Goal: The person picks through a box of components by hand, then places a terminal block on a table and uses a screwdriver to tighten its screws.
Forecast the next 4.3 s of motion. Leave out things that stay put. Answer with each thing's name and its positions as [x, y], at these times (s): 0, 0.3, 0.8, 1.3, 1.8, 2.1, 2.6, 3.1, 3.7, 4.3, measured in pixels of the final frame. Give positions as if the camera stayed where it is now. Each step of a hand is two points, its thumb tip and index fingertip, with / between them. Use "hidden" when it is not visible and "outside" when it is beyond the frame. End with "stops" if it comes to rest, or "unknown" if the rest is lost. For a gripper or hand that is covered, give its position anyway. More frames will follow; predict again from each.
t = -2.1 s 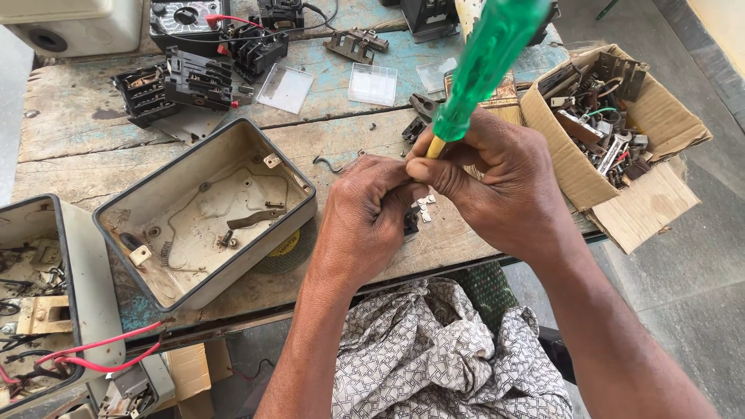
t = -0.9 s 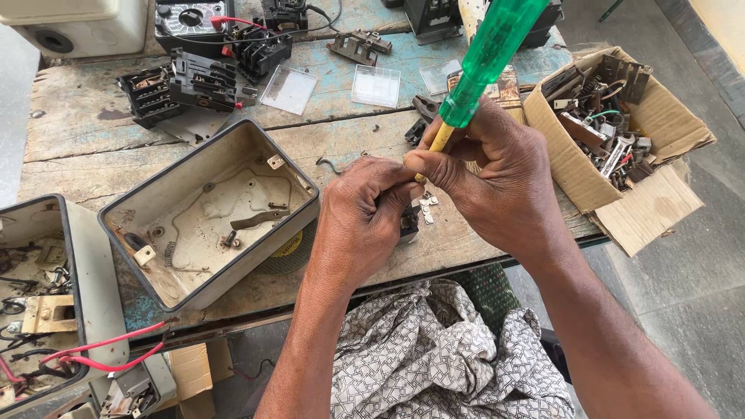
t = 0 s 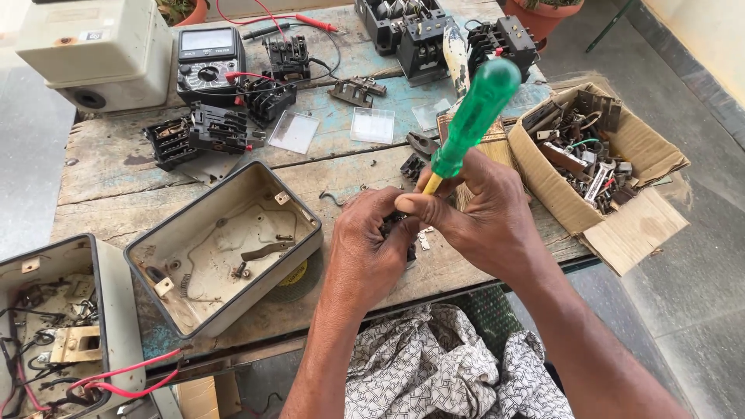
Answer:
green-handled screwdriver: [446, 163] [448, 164] [438, 163] [433, 165] [448, 157] [447, 155] [449, 163] [451, 176] [447, 180] [441, 131]
black terminal block with screws: [398, 233] [398, 229] [400, 239] [396, 234] [395, 238] [396, 237] [395, 242] [392, 234] [390, 239] [379, 242]
left hand: [418, 223]/[416, 201] [424, 228]/[415, 199] [418, 218]/[419, 201] [420, 229]/[418, 207] [418, 227]/[425, 213] [426, 229]/[429, 217] [421, 227]/[425, 211] [431, 232]/[424, 209] [420, 232]/[425, 220] [393, 193]/[402, 174]
right hand: [404, 205]/[418, 179] [404, 205]/[412, 188] [406, 209]/[409, 188] [397, 205]/[419, 185] [401, 208]/[423, 188] [404, 208]/[424, 188] [401, 210]/[423, 185] [409, 217]/[424, 194] [410, 218]/[413, 200] [405, 171]/[419, 154]

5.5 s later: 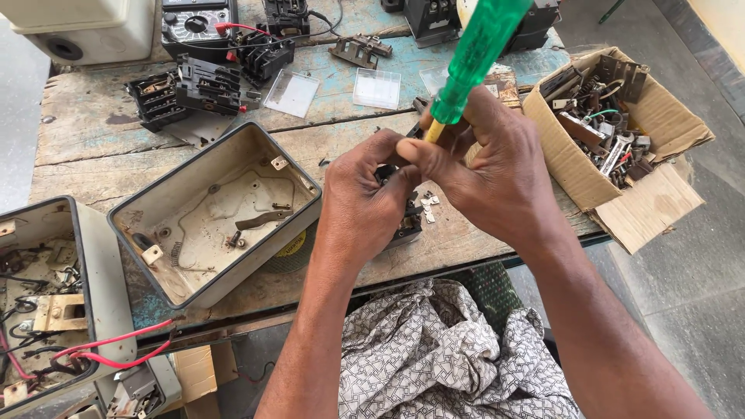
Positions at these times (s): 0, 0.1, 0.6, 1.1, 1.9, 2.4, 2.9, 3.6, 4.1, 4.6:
green-handled screwdriver: [448, 108] [452, 106] [447, 103] [437, 106] [439, 68] [418, 73] [417, 86] [417, 90] [467, 71] [431, 169]
black terminal block with screws: [405, 216] [405, 216] [405, 216] [405, 216] [405, 216] [405, 216] [405, 216] [405, 216] [405, 216] [386, 207]
left hand: [423, 166]/[422, 152] [414, 166]/[425, 147] [421, 176]/[425, 160] [418, 171]/[424, 161] [403, 157]/[415, 134] [404, 155]/[414, 140] [404, 156]/[418, 136] [407, 159]/[423, 139] [340, 152]/[346, 116] [397, 254]/[364, 153]
right hand: [402, 153]/[425, 121] [408, 158]/[413, 123] [404, 147]/[417, 128] [401, 152]/[417, 132] [403, 110]/[421, 98] [404, 119]/[412, 103] [390, 127]/[406, 108] [392, 128]/[400, 112] [420, 105]/[442, 112] [442, 189]/[443, 167]

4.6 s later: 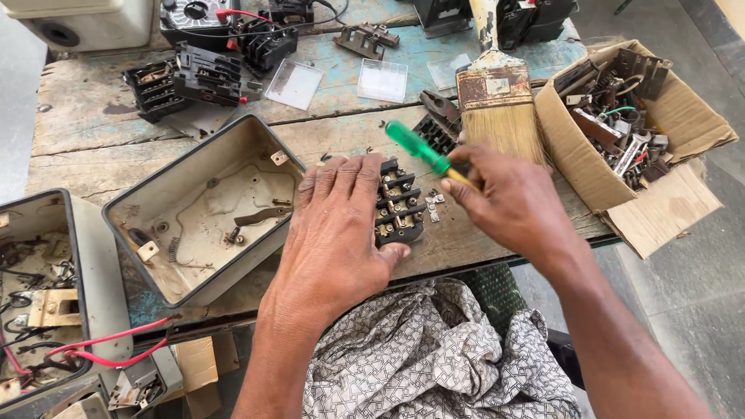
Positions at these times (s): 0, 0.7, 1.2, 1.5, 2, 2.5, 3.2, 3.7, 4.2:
green-handled screwdriver: [442, 168] [438, 179] stops
black terminal block with screws: [395, 207] [395, 222] [388, 231] [384, 231] [377, 227] [371, 220] [364, 223] [367, 221] [365, 216]
left hand: [403, 253]/[372, 149] [416, 260]/[370, 174] [402, 288]/[336, 184] [343, 277]/[346, 195] [349, 266]/[338, 195] [367, 258]/[343, 202] [369, 266]/[330, 222] [387, 272]/[331, 202] [384, 251]/[334, 185]
right hand: [450, 187]/[452, 165] [445, 196]/[450, 177] [439, 226]/[441, 199] [399, 293]/[420, 193] [411, 255]/[403, 174] [418, 221]/[406, 171] [406, 239]/[408, 226] [402, 239]/[405, 225] [410, 236]/[406, 220]

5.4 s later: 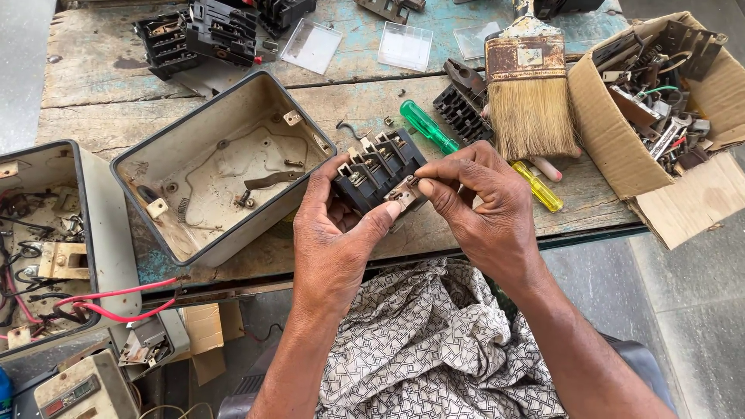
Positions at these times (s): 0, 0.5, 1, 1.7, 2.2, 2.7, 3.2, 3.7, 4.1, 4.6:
black terminal block with screws: [380, 177] [380, 179] [383, 193] [367, 188] [363, 187] [368, 192] [368, 192] [370, 194] [366, 187] [369, 178]
short bent dark wire: [350, 129] [350, 129] [350, 129] [347, 124] [432, 118] [419, 236] [416, 238] [409, 215] [406, 215] [415, 222]
left hand: [397, 210]/[354, 158] [399, 212]/[356, 160] [408, 236]/[368, 177] [392, 238]/[358, 177] [391, 235]/[344, 180] [399, 233]/[403, 219] [409, 234]/[406, 212] [395, 236]/[360, 172] [396, 219]/[355, 166] [395, 220]/[406, 207]
right hand: [421, 190]/[420, 173] [422, 191]/[422, 179] [433, 214]/[426, 202] [366, 143]/[359, 136] [447, 127]/[445, 133] [432, 228]/[423, 224] [415, 239]/[411, 222] [412, 215]/[415, 200] [406, 216]/[408, 201] [424, 224]/[417, 216]

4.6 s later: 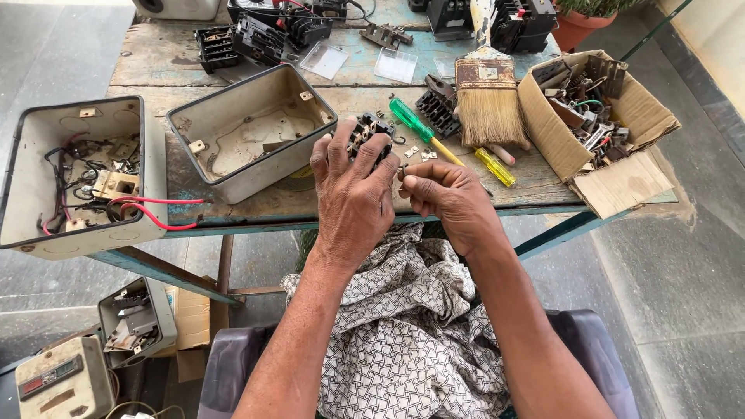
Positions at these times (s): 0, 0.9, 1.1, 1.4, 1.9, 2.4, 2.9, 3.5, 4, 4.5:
short bent dark wire: [402, 170] [395, 173] [408, 162] [409, 159] [400, 160] [397, 158] [397, 157] [392, 159] [392, 153] [392, 148]
left hand: [387, 175]/[395, 162] [382, 178]/[387, 171] [376, 173]/[388, 144] [387, 183]/[363, 114] [383, 178]/[366, 120] stops
right hand: [410, 181]/[405, 178] [399, 178]/[400, 162] [402, 171]/[401, 159] [402, 169]/[401, 159] [400, 170]/[398, 160] [398, 170]/[398, 159] [397, 167]/[397, 157] [394, 164]/[392, 154] [392, 158]/[393, 151] [390, 156]/[393, 150]

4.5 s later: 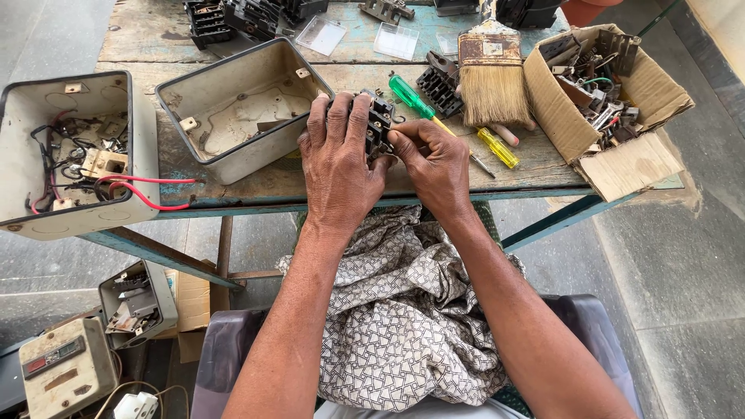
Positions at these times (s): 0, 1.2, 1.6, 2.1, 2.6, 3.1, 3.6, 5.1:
green-handled screwdriver: [434, 119] [434, 119] [434, 119] [434, 119] [434, 119] [434, 119] [434, 119] [423, 109]
right hand: [388, 138]/[392, 132] [391, 136]/[394, 141] [390, 135]/[396, 138] [388, 136]/[393, 138] [386, 132]/[395, 133] [392, 131]/[394, 137] [386, 135]/[395, 141] [418, 118]/[432, 109]

